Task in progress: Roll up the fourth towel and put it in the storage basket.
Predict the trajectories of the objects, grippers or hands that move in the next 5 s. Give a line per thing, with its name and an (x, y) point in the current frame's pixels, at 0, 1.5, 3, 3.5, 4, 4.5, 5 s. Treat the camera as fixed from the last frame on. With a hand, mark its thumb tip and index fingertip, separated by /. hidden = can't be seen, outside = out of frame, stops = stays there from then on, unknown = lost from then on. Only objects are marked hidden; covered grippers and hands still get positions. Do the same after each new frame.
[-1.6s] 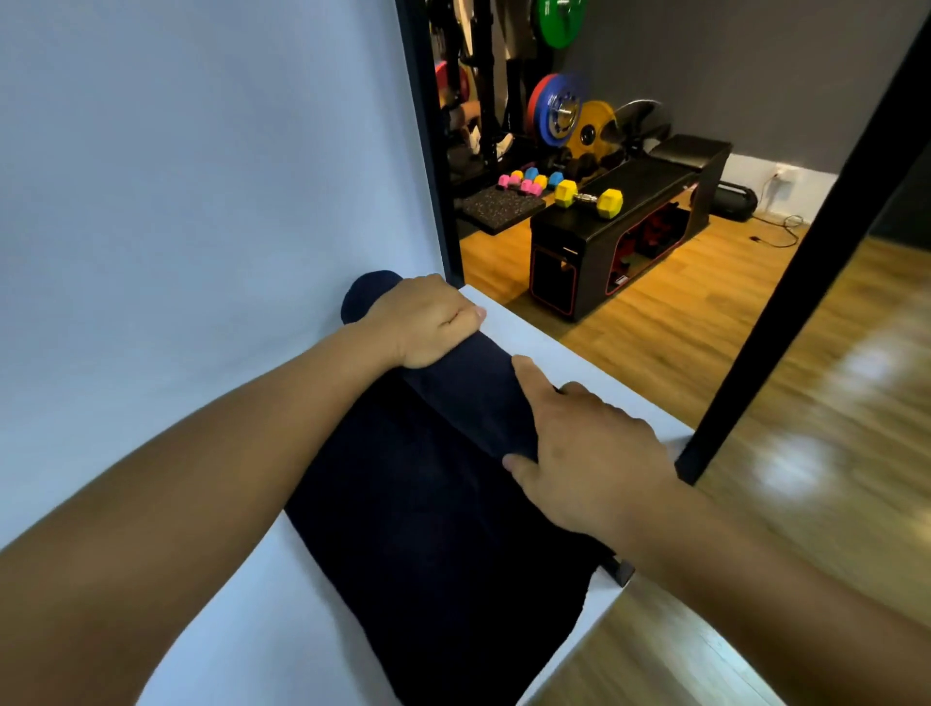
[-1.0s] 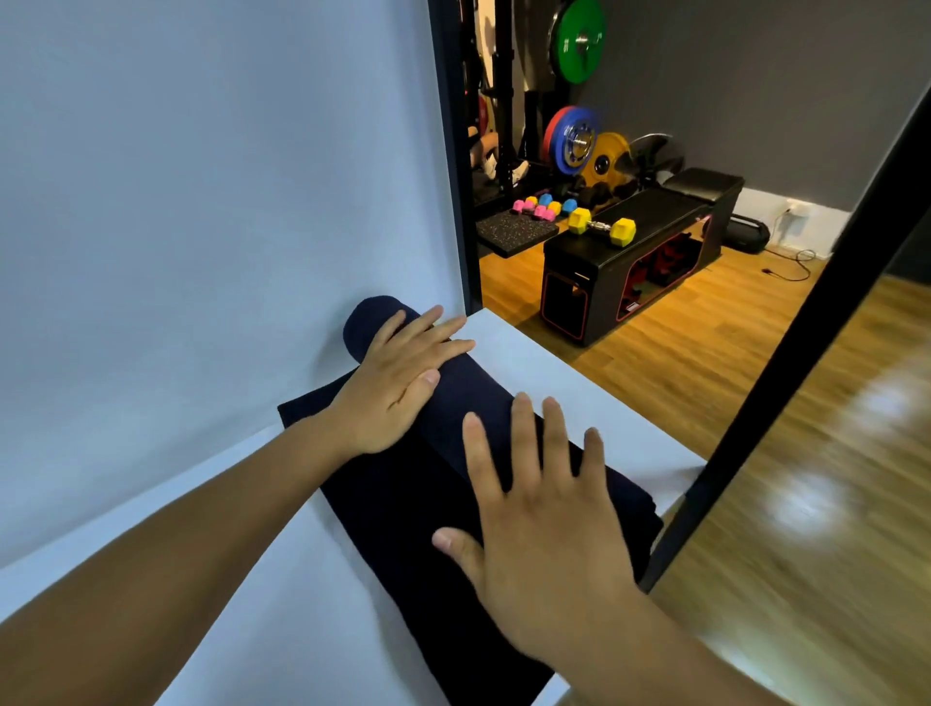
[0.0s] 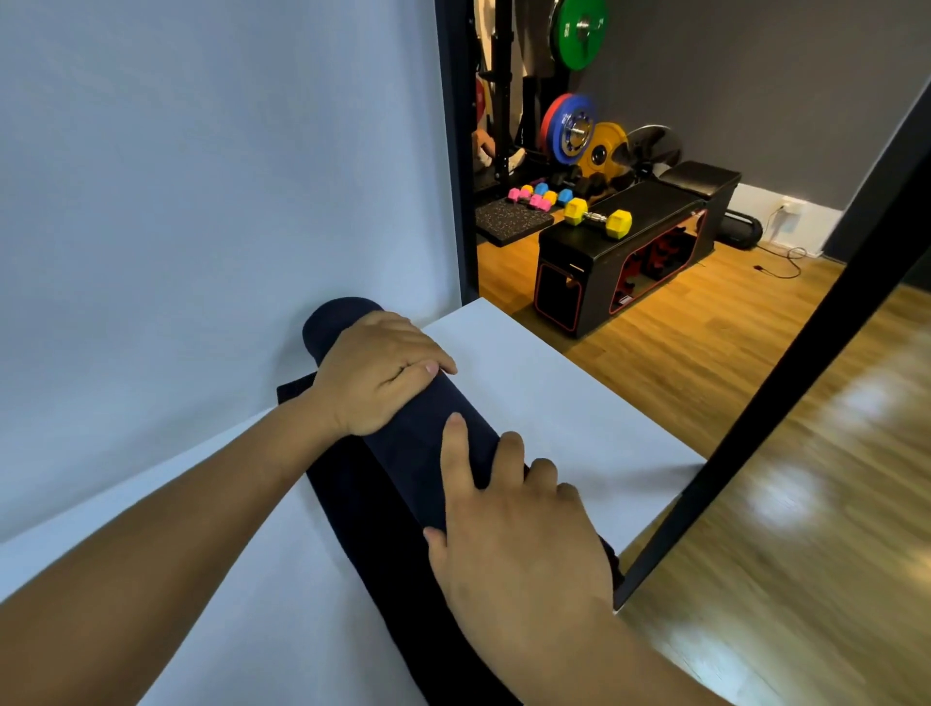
dark navy rolled towel: (429, 459) (445, 430) outside hidden hidden hidden outside
left hand: (425, 358)/(450, 371) (415, 346)/(450, 354) outside unknown
right hand: (442, 545)/(464, 435) (446, 502)/(494, 386) outside unknown

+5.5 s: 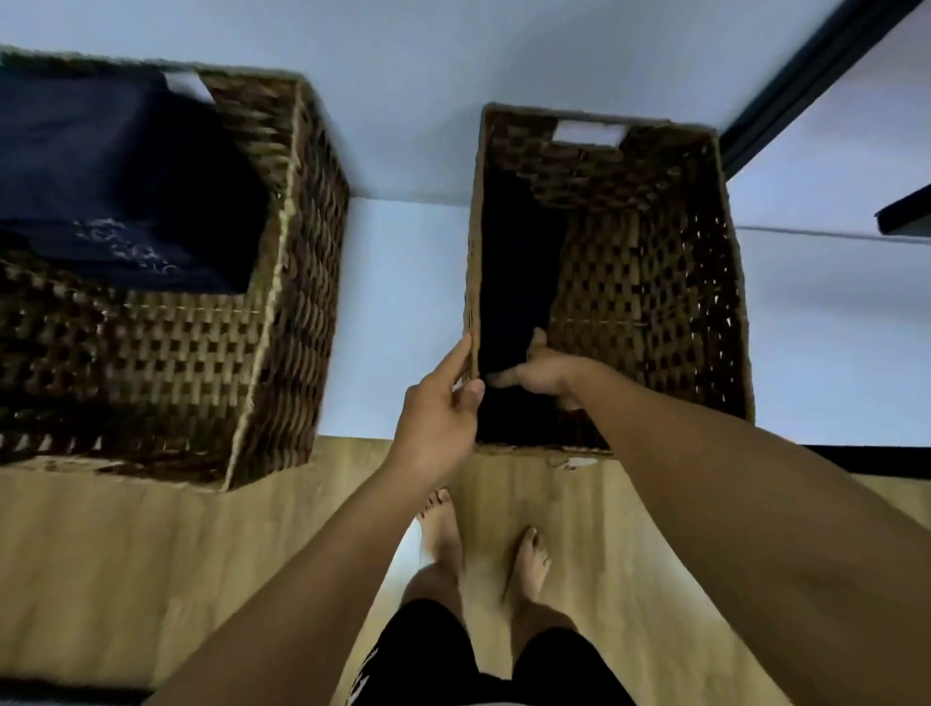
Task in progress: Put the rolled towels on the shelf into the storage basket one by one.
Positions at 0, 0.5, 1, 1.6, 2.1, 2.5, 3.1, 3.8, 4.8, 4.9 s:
dark navy rolled towel: outside outside outside outside (858, 674) (664, 622) (617, 251) (602, 285) (563, 295) (573, 293)
left hand: (471, 381)/(478, 327) (591, 394)/(562, 333) outside outside outside outside/(704, 658) (605, 314)/(563, 300) (605, 290)/(597, 319) (561, 401)/(550, 349) (597, 423)/(587, 375)
right hand: (481, 379)/(536, 330) (630, 444)/(666, 354) unknown

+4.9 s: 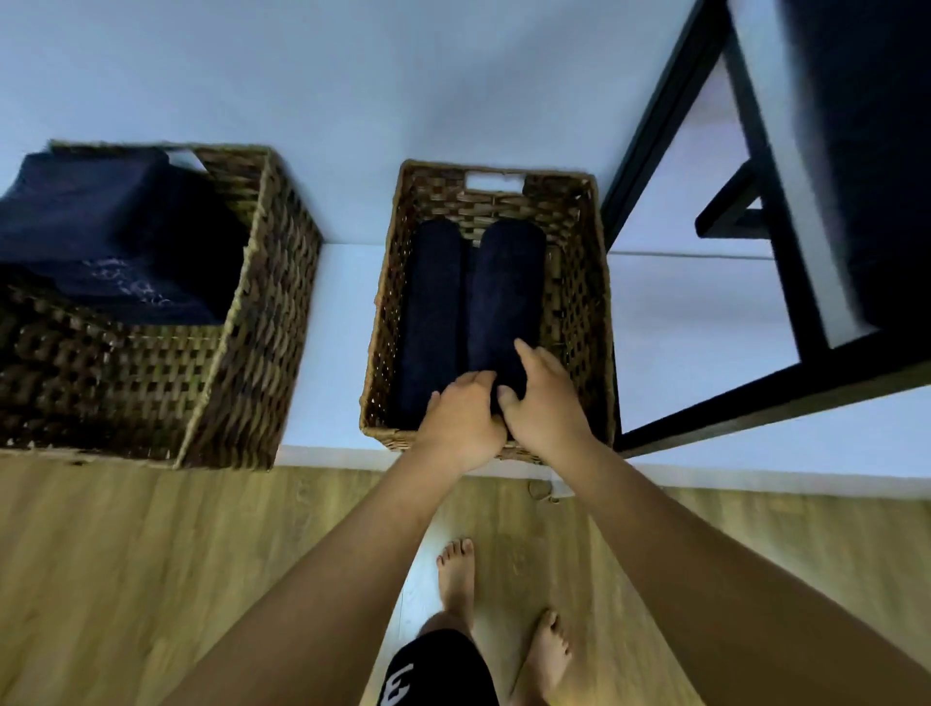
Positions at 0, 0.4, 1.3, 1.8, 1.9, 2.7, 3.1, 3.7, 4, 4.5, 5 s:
dark navy rolled towel: outside outside outside outside outside (438, 316) (416, 283) (418, 286) (422, 293) (420, 281) (421, 282)
left hand: (502, 412)/(499, 374) (727, 470)/(728, 446) outside outside outside (384, 352)/(365, 327) (412, 372)/(403, 309) (424, 400)/(419, 339) (442, 397)/(455, 358) (439, 371)/(449, 368) (437, 373)/(447, 369)
right hand: (507, 386)/(523, 338) (791, 475)/(794, 445) outside outside outside (429, 322)/(444, 309) (392, 319)/(432, 290) (421, 372)/(442, 341) (498, 370)/(511, 346) (463, 382)/(516, 351) (461, 350)/(492, 353)

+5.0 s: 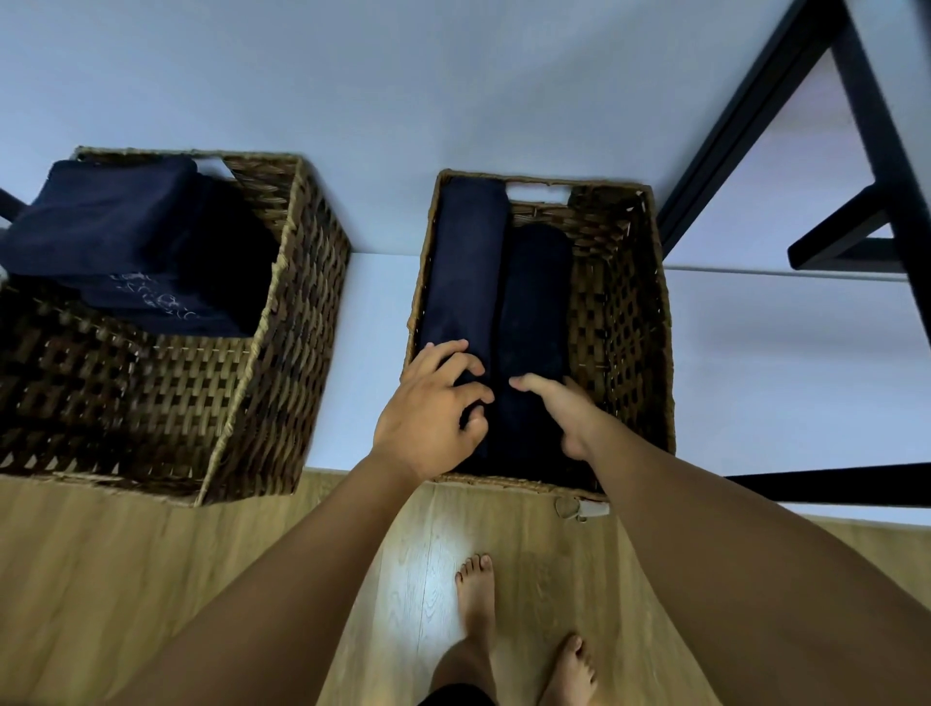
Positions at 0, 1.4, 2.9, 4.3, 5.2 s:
dark navy rolled towel: (532, 342) (531, 340) (539, 346) (566, 363) (566, 363)
left hand: (476, 407)/(486, 401) (474, 406)/(485, 401) (483, 404)/(491, 356) (496, 515)/(501, 437) unknown
right hand: (501, 379)/(532, 378) (504, 358)/(528, 361) (500, 386)/(571, 353) (720, 565)/(696, 495) unknown

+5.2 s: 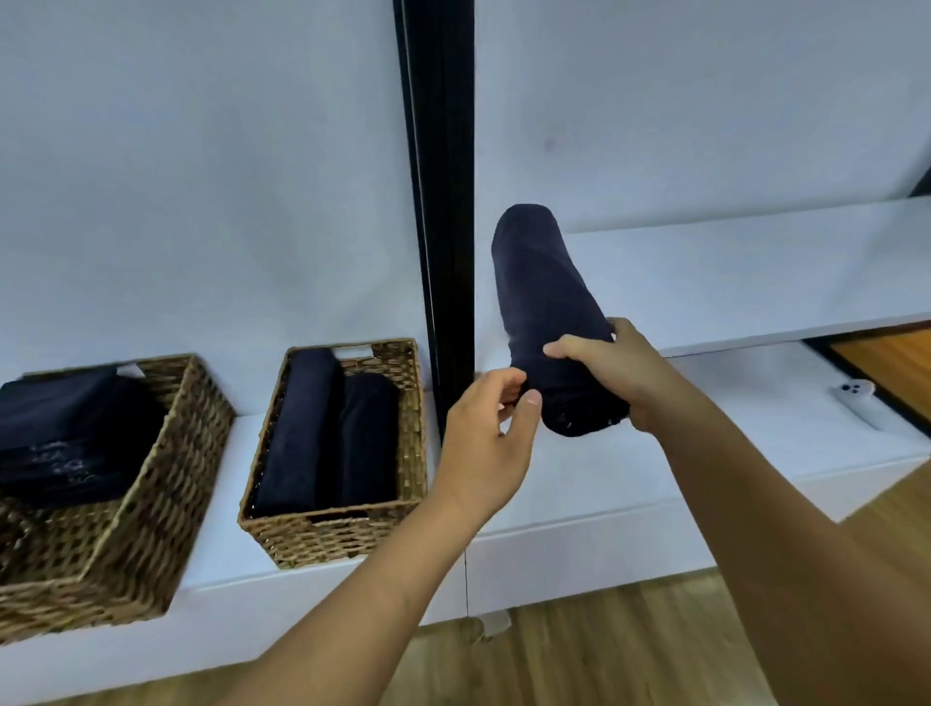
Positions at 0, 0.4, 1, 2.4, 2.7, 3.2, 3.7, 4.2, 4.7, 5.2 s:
dark navy rolled towel: (553, 317) (550, 441) (309, 611) (344, 410) (351, 410) (361, 422) (350, 411) (355, 421) stops
left hand: (533, 391)/(531, 375) (557, 484)/(537, 460) (282, 646)/(311, 627) (308, 482)/(306, 453) (326, 482)/(322, 450) (328, 486)/(326, 447) (327, 483)/(323, 445) (321, 475)/(305, 438) (311, 542)/(301, 502) (305, 589)/(300, 524)
right hand: (549, 349)/(578, 334) (515, 563)/(579, 487) (274, 683)/(341, 620) (310, 454)/(361, 433) (326, 455)/(343, 445) (339, 390)/(372, 377) (325, 432)/(341, 404) (319, 476)/(345, 449) (340, 530)/(341, 473) (346, 565)/(339, 507)

